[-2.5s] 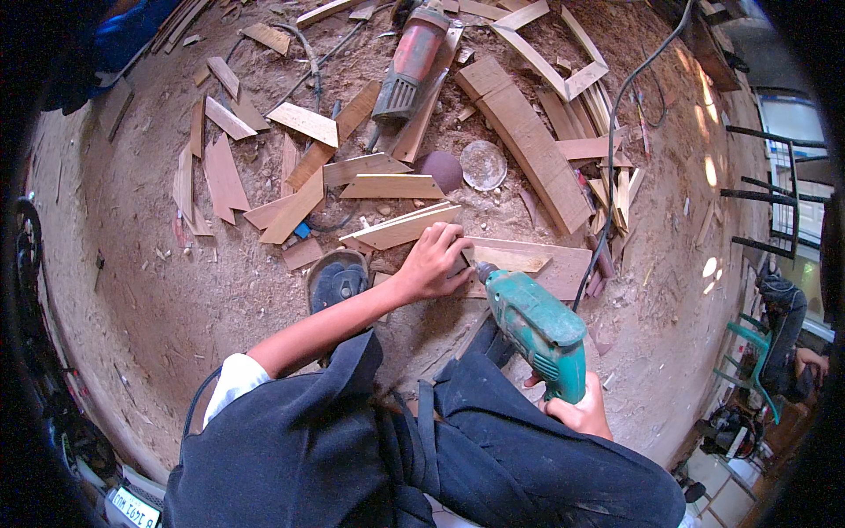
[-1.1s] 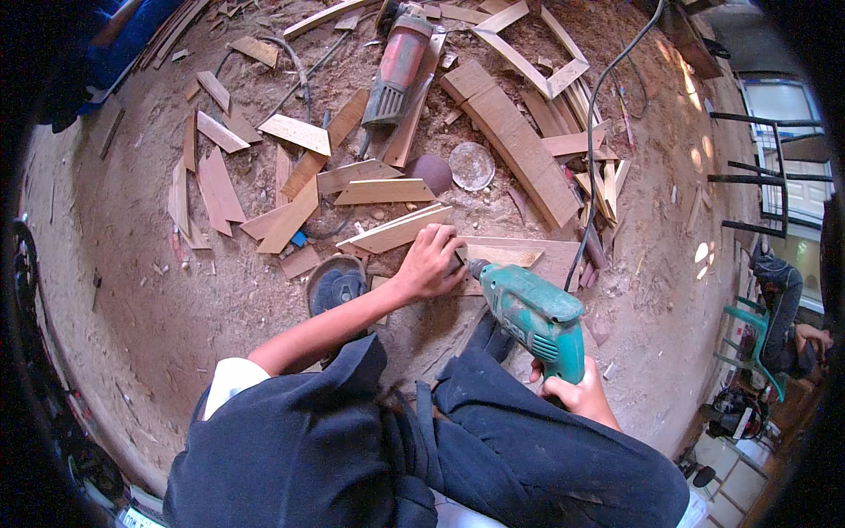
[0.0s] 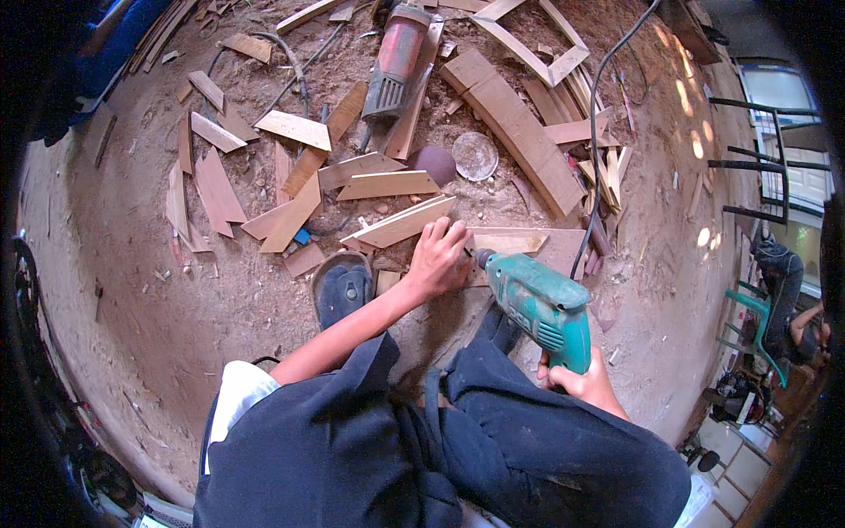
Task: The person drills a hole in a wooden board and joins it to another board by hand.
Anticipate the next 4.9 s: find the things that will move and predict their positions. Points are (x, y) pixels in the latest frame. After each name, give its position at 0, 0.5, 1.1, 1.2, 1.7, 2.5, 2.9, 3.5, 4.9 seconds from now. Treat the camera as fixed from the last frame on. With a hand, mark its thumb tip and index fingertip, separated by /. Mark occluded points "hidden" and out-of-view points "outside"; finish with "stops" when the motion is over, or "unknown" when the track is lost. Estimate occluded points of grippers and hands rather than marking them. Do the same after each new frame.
green electric drill: (541, 304) (544, 304) (544, 302) (544, 302) (543, 302) (542, 301) (543, 301) (542, 299) (558, 283)
mitred light wooden slat: (508, 244) (512, 247) (511, 247) (511, 247) (511, 247) (511, 245) (511, 245) (510, 245) (493, 281)
left hand: (465, 266)/(469, 233) (468, 265)/(475, 233) (472, 263)/(475, 237) (472, 264)/(475, 236) (469, 263)/(475, 235) (467, 262)/(476, 235) (469, 262)/(475, 235) (469, 263)/(477, 236) (484, 280)/(462, 219)
right hand: (543, 371)/(544, 365) (545, 371)/(547, 363) (545, 370)/(548, 362) (546, 370)/(549, 362) (549, 372)/(551, 366) (548, 373)/(551, 366) (548, 371)/(550, 361) (546, 369)/(550, 360) (582, 366)/(568, 343)

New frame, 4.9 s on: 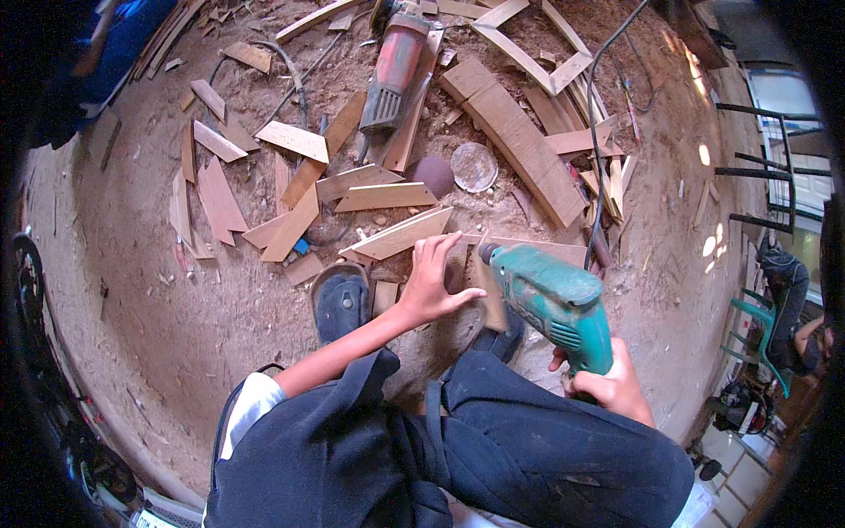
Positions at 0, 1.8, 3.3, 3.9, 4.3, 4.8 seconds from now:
green electric drill: (552, 298) (563, 285) (486, 253) (547, 235) (558, 244) (560, 251)
mitred light wooden slat: (490, 293) (366, 200) (277, 293) (251, 286) (318, 208) (397, 277)
left hand: (481, 291)/(459, 230) (380, 207)/(369, 238) (266, 232)/(273, 242) (232, 240)/(241, 244) (241, 216)/(248, 200) (352, 244)/(361, 240)
right hand: (573, 383)/(561, 359) (591, 387)/(570, 344) (508, 299)/(520, 279) (566, 278)/(573, 261) (548, 291)/(575, 249) (426, 295)/(428, 286)

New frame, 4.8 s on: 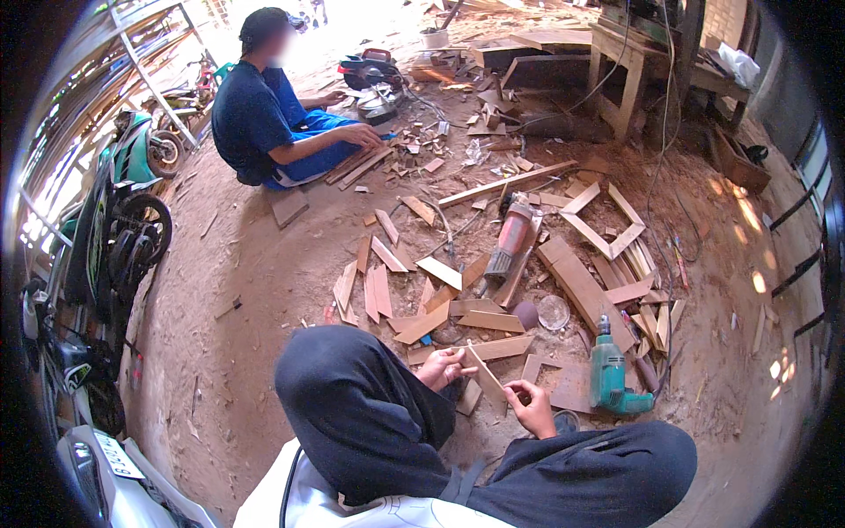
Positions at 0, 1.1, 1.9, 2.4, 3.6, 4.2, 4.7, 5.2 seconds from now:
mitred light wooden slat: (487, 378) (498, 373) (503, 375) (504, 377) (562, 340) (537, 362) (540, 358) (674, 291)
left hand: (463, 350)/(469, 351) (472, 359)/(473, 360) (475, 366)/(474, 365) (473, 368)/(472, 368) (449, 337)/(466, 345) (451, 340)/(466, 352) (442, 339)/(455, 351) (444, 342)/(452, 351)
right hand: (505, 391)/(507, 388) (526, 386)/(530, 387) (533, 383)/(534, 385) (532, 384)/(533, 384) (590, 357)/(582, 367) (566, 370)/(560, 378) (573, 378)/(564, 382) (675, 322)/(673, 321)

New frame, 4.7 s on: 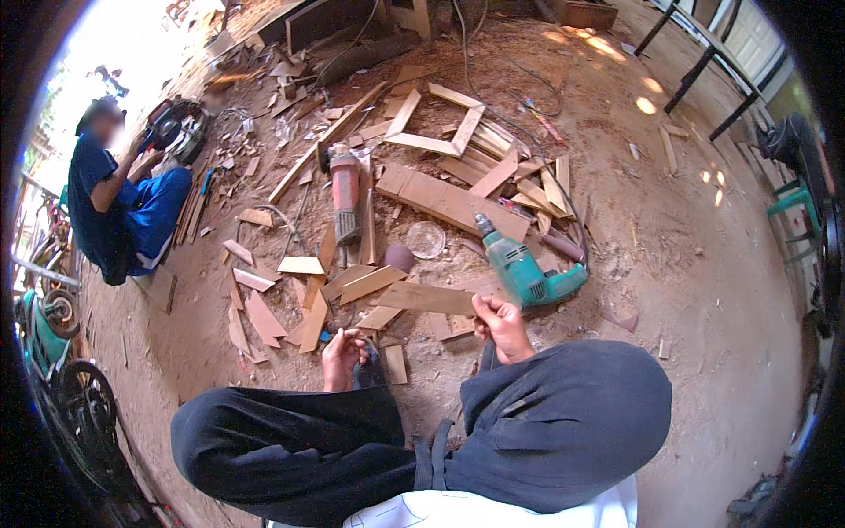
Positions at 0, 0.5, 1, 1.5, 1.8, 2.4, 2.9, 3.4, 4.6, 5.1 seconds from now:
mitred light wooden slat: (428, 298) (541, 154) (536, 166) stops
mitred tan wooden slat: (379, 317) (379, 317) (379, 317) (379, 317) (379, 317) (379, 317) (373, 299) (328, 286) (475, 303) (451, 304)
mitred pinkish wooden slat: hidden hidden hidden hidden hidden (394, 300) (376, 296) (330, 284) (321, 293) (321, 293)
left hand: (336, 330)/(356, 332) (339, 331)/(352, 334) (341, 336)/(354, 337) (346, 335)/(359, 335) (348, 334)/(359, 334) (385, 335)/(364, 312) (359, 327)/(350, 309) (323, 318)/(309, 304) (460, 319)/(457, 292) (445, 327)/(446, 305)
right hand: (474, 299)/(470, 306) (559, 184)/(557, 184) (537, 215)/(542, 215) (517, 229)/(520, 229) (495, 265)/(494, 261) (458, 344)/(460, 343) (469, 337)/(468, 320) (463, 382)/(472, 328) (476, 364)/(479, 348) (476, 326)/(472, 296)

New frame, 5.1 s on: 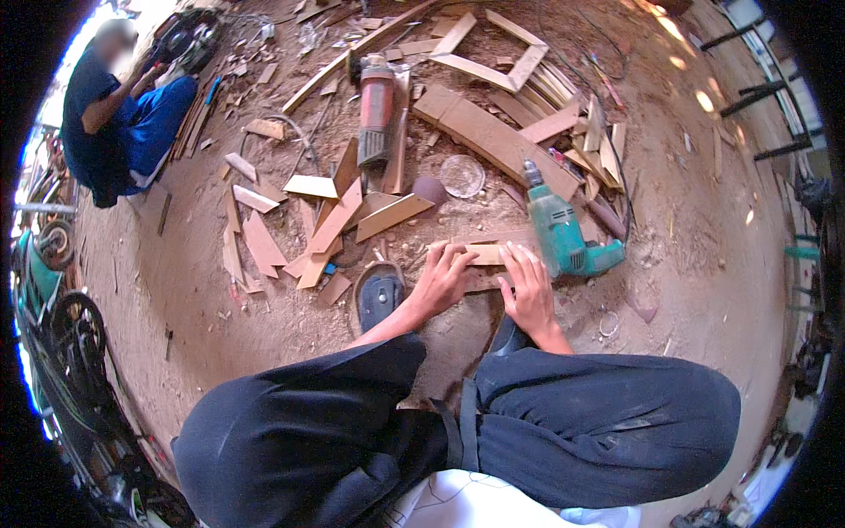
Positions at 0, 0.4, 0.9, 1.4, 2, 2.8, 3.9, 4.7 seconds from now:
green electric drill: (560, 231) (560, 231) (560, 231) (560, 231) (560, 231) (560, 231) (561, 231) (533, 229)
mitred tan wooden slat: (483, 255) (486, 253) (484, 258) (429, 187) (395, 172) (500, 252) (495, 250) (454, 231)
small rectangular wood block: (408, 310) (408, 310) (408, 310) (408, 310) (417, 305) (384, 256) stops
wide board with square recess: (488, 273) (488, 273) (488, 273) (488, 273) (488, 273) (488, 273) (488, 273) (485, 232)
left hand: (467, 275)/(473, 252) (468, 272)/(473, 247) (470, 271)/(472, 245) (406, 214)/(404, 200) (388, 208)/(373, 189) (481, 269)/(484, 250) (477, 284)/(488, 236) (439, 262)/(449, 216)
right hand: (503, 282)/(506, 248) (505, 266)/(506, 234) (508, 274)/(508, 246) (453, 318)/(440, 296) (428, 322)/(414, 279) (520, 295)/(525, 281) (595, 273)/(587, 227) (552, 282)/(559, 249)

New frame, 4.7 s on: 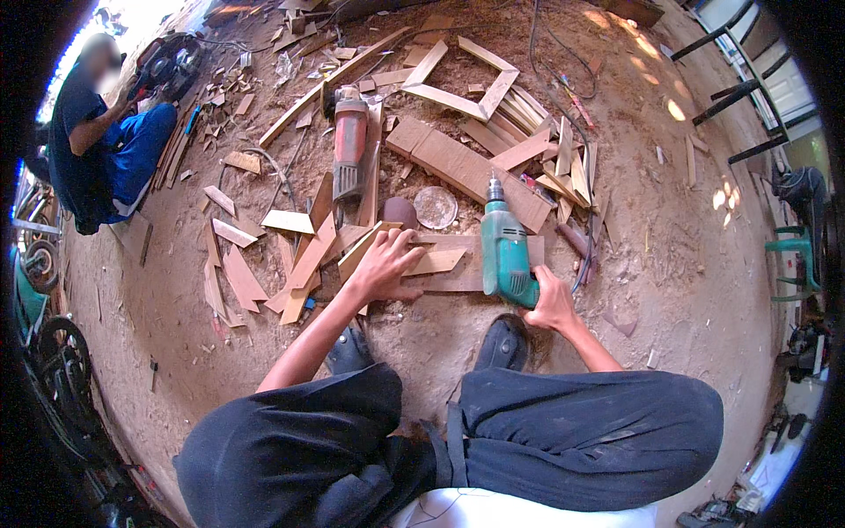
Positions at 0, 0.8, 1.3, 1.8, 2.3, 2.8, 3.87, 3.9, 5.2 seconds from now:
green electric drill: (507, 256) (515, 242) (582, 262) (564, 276) (560, 269) stops
mitred tan wooden slat: (429, 263) (441, 266) (447, 265) stops
wide board with square recess: (458, 264) (471, 265) (485, 262) stops
left hand: (415, 293)/(423, 248) (442, 295)/(451, 248) (453, 295)/(450, 249) stops
right hand: (528, 307)/(533, 274) (522, 302)/(523, 280) (598, 328)/(579, 306) (590, 350)/(568, 323) (589, 331)/(571, 313) (585, 328)/(574, 311) stops

